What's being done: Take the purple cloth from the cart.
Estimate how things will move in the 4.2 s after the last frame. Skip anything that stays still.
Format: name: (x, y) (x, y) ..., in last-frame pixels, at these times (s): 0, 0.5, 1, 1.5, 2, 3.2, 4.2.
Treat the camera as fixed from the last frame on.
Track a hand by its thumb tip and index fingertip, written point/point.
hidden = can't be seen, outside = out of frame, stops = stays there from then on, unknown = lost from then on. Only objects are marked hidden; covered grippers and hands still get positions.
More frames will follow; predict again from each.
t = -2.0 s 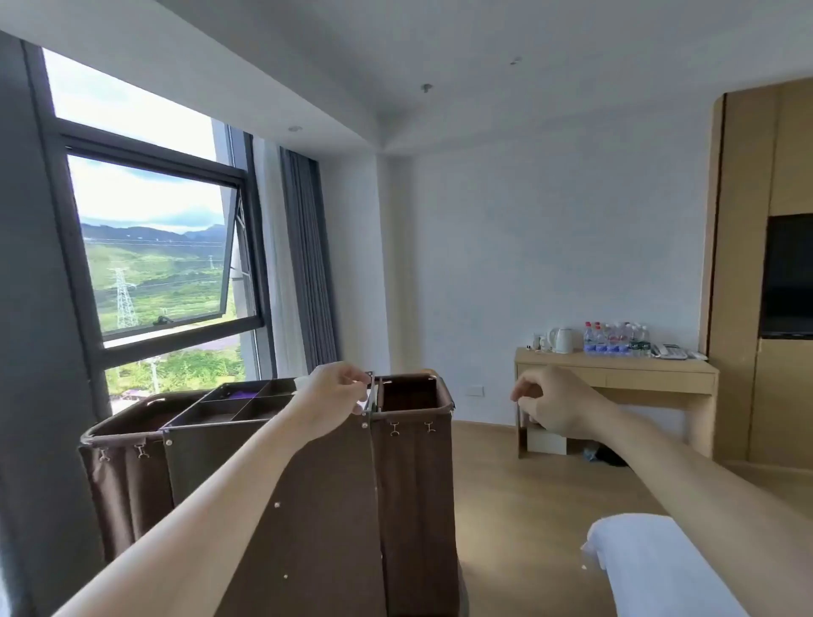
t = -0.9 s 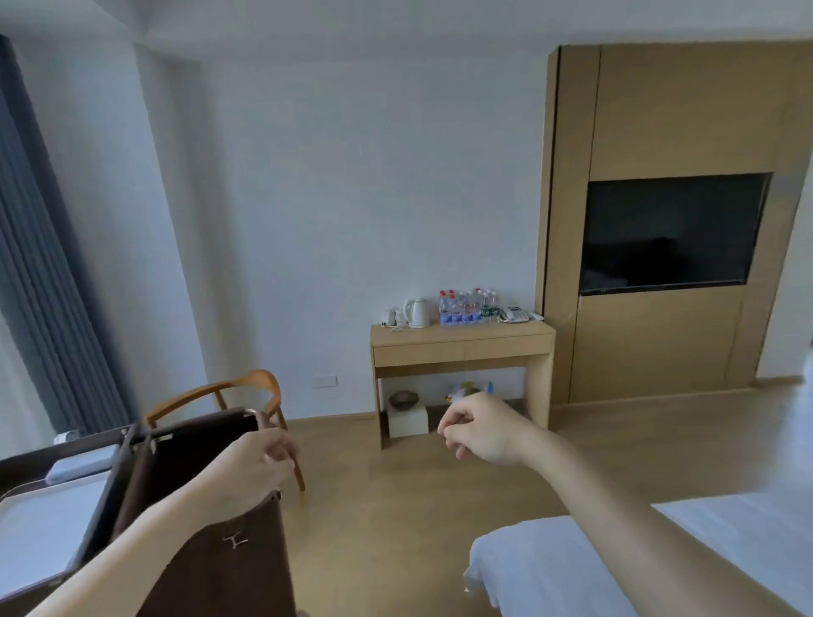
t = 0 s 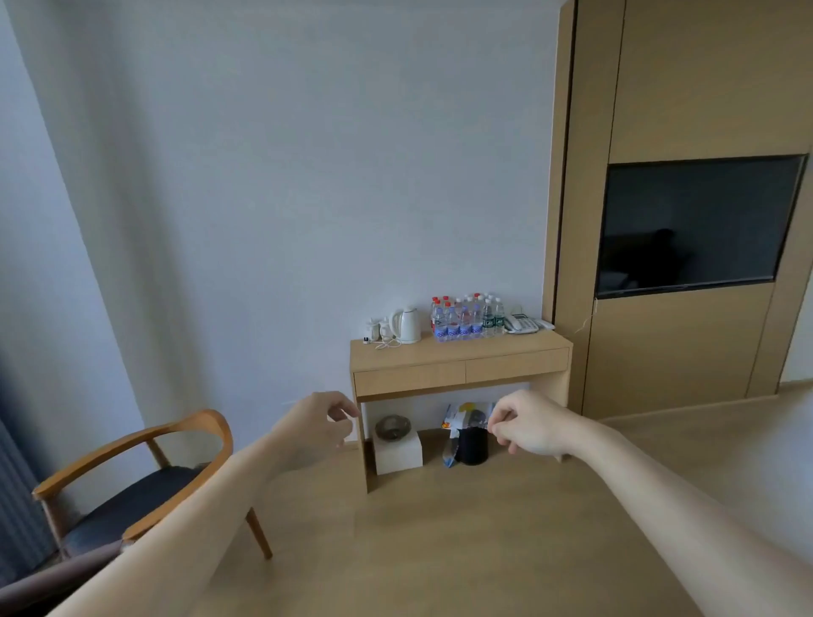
left hand: (345, 421)/(356, 417) (355, 385)/(358, 377) (301, 347)/(304, 344) (262, 341)/(265, 341) (148, 346)/(156, 345) outside outside
right hand: (495, 424)/(492, 436) (438, 381)/(435, 364) (381, 333)/(382, 325) (325, 342)/(324, 342) (228, 316)/(225, 316) outside outside

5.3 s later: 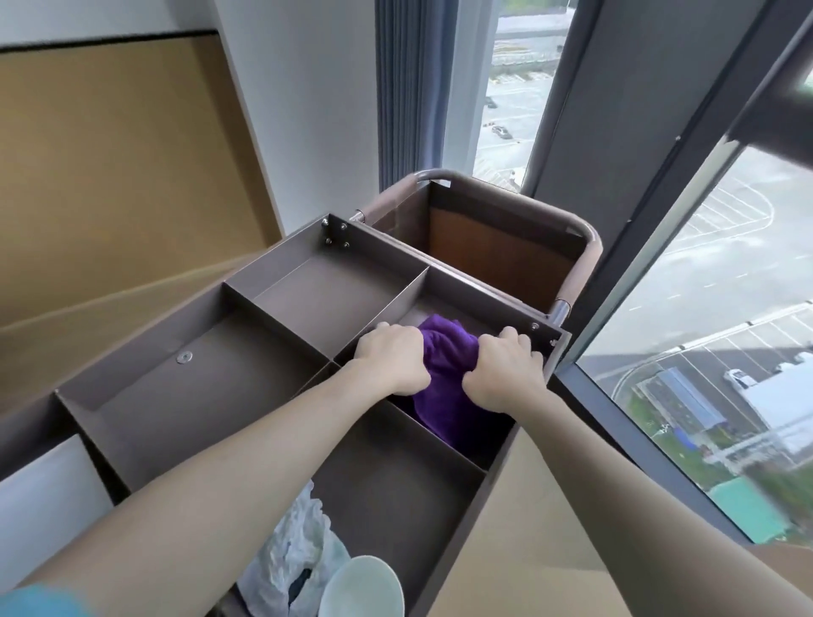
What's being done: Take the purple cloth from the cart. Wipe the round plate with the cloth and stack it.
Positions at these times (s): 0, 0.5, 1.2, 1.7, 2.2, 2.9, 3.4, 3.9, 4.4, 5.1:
purple cloth: (447, 375) (559, 420) outside outside outside outside outside outside outside outside
left hand: (409, 363)/(408, 353) (509, 369)/(495, 359) outside outside outside outside outside outside outside outside
right hand: (471, 373)/(481, 362) (600, 392)/(619, 394) outside outside outside outside outside outside outside outside

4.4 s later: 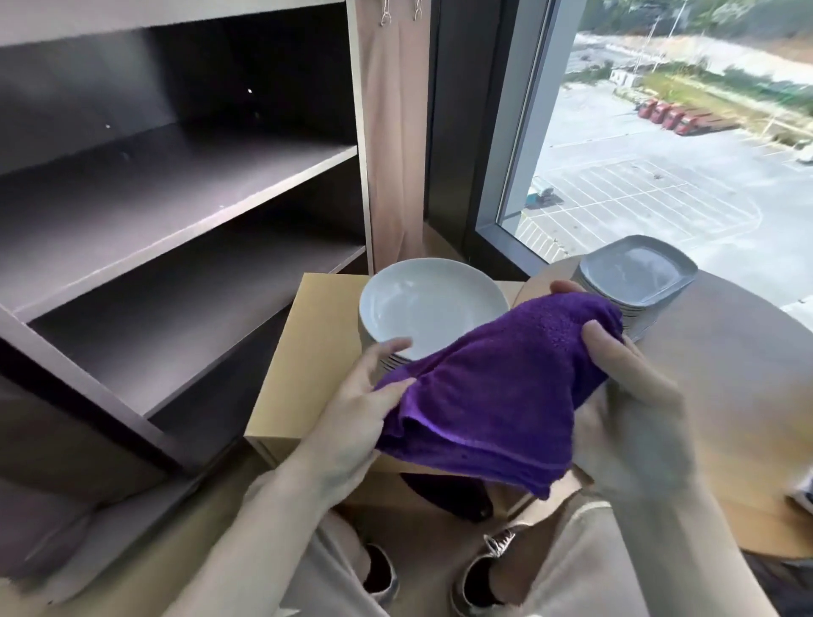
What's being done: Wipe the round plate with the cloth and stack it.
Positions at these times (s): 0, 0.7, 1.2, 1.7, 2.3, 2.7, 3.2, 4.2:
purple cloth: (502, 392) (448, 389) (471, 377) (451, 284) (470, 303) (503, 319) (521, 331) (507, 334)
left hand: (423, 374)/(425, 339) (446, 374)/(449, 338) (447, 373)/(462, 322) (379, 319)/(375, 278) (372, 323)/(375, 279) (373, 317)/(378, 279) (378, 310)/(385, 278) (381, 331)/(379, 289)
right hand: (587, 343)/(548, 289) (466, 344)/(477, 293) (462, 345)/(483, 279) (449, 293)/(447, 291) (384, 302)/(375, 288) (410, 336)/(402, 335) (425, 331)/(428, 333) (390, 325)/(401, 331)

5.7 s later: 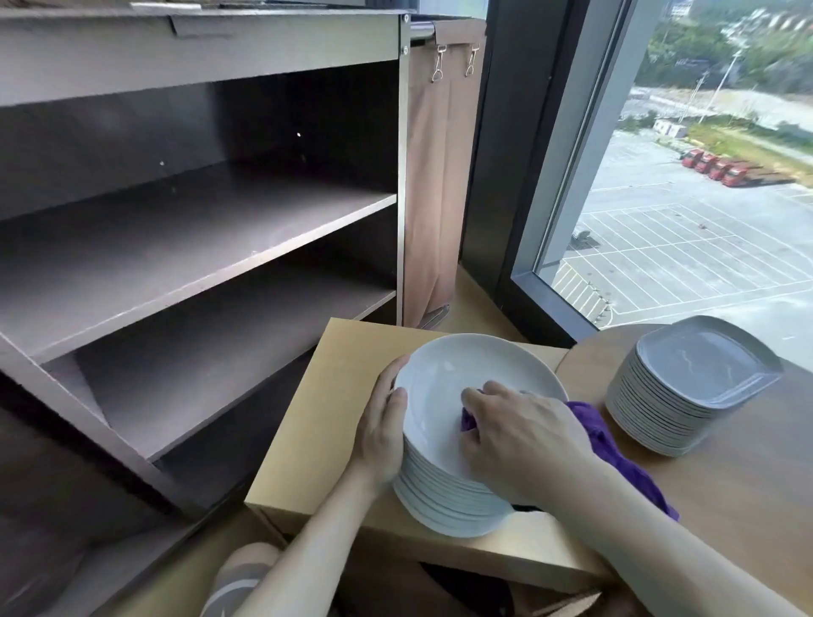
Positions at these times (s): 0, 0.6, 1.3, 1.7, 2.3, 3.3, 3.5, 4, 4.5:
purple cloth: (587, 433) (531, 382) (615, 415) (556, 367) (533, 421) (611, 415) (606, 401) (533, 385) (520, 385)
round white plate: (478, 405) (478, 405) (478, 405) (478, 405) (478, 405) (465, 395) (458, 395) (309, 353) (305, 428)
left hand: (402, 387)/(413, 357) (399, 382)/(405, 354) (399, 386)/(412, 358) (401, 382)/(410, 358) (397, 384)/(409, 358) (404, 370)/(427, 369) (391, 361)/(415, 368) (229, 398)/(252, 376) (253, 471)/(238, 456)
right hand: (462, 415)/(477, 423) (421, 359)/(435, 355) (489, 391)/(505, 393) (454, 349)/(469, 344) (414, 408)/(431, 407) (488, 386)/(509, 377) (495, 390)/(514, 373) (513, 379)/(532, 367) (504, 385)/(528, 373)

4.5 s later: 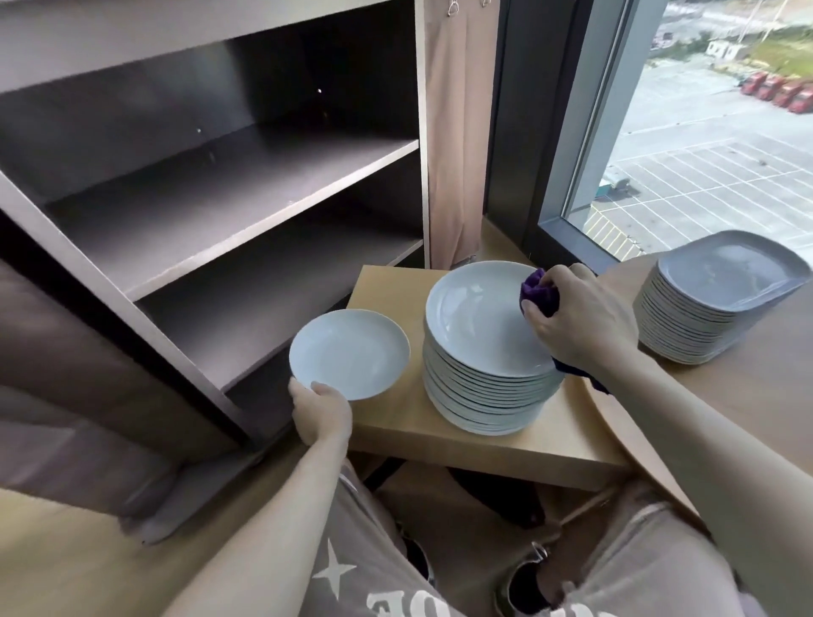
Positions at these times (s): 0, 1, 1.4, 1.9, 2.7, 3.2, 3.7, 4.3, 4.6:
purple cloth: (540, 296) (534, 301) (623, 321) (577, 298) (630, 324) (574, 288) (541, 328) (620, 308) (581, 293)
round white plate: (349, 354) (365, 365) stops
left hand: (311, 386)/(296, 376) (360, 341)/(344, 331) (427, 301)/(435, 279) (428, 299)/(434, 280) (426, 299)/(434, 280) (426, 297)/(432, 280) (421, 286)/(452, 282) (429, 303)/(440, 288) (426, 296)/(438, 285)
right hand: (525, 296)/(548, 286) (517, 292)/(534, 291) (523, 296)/(532, 292) (486, 285)/(494, 273) (508, 323)/(524, 336) (480, 279)/(491, 270) (439, 312)/(452, 318) (517, 292)/(528, 292) (484, 280)/(492, 271)

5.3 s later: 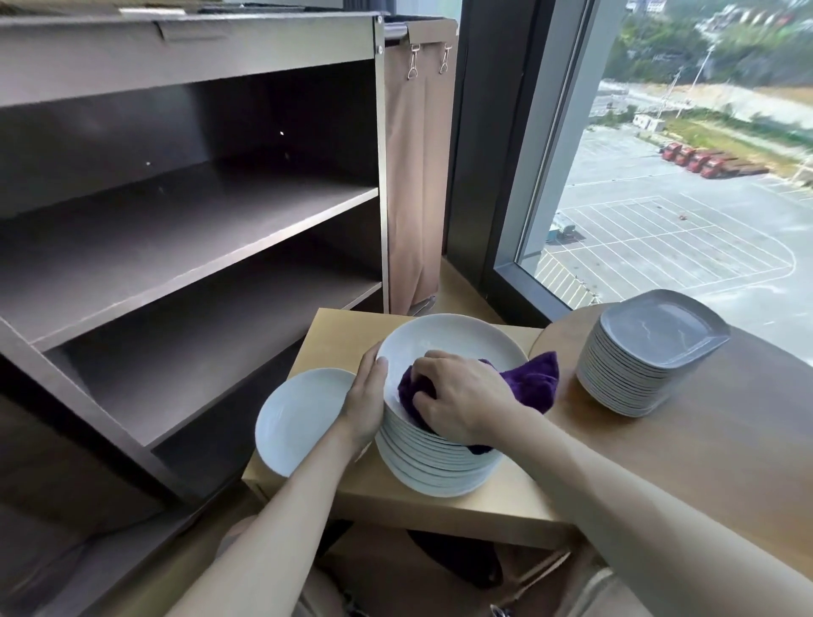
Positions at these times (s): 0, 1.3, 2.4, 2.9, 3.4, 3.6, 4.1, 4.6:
purple cloth: (518, 384) (521, 387) (490, 382) (555, 406) (555, 408) (553, 410) (549, 407) (529, 390)
left hand: (383, 360)/(395, 341) (381, 360)/(398, 340) (378, 354)/(398, 346) (386, 352)/(408, 352) (383, 347)/(395, 351) (381, 347)/(391, 348) (378, 338)/(381, 366) (391, 344)/(387, 354)
right hand: (413, 388)/(418, 394) (411, 391)/(424, 402) (389, 361)/(398, 364) (454, 373)/(466, 380) (447, 377)/(467, 376) (445, 376)/(463, 373) (437, 376)/(458, 371) (425, 362)/(445, 358)

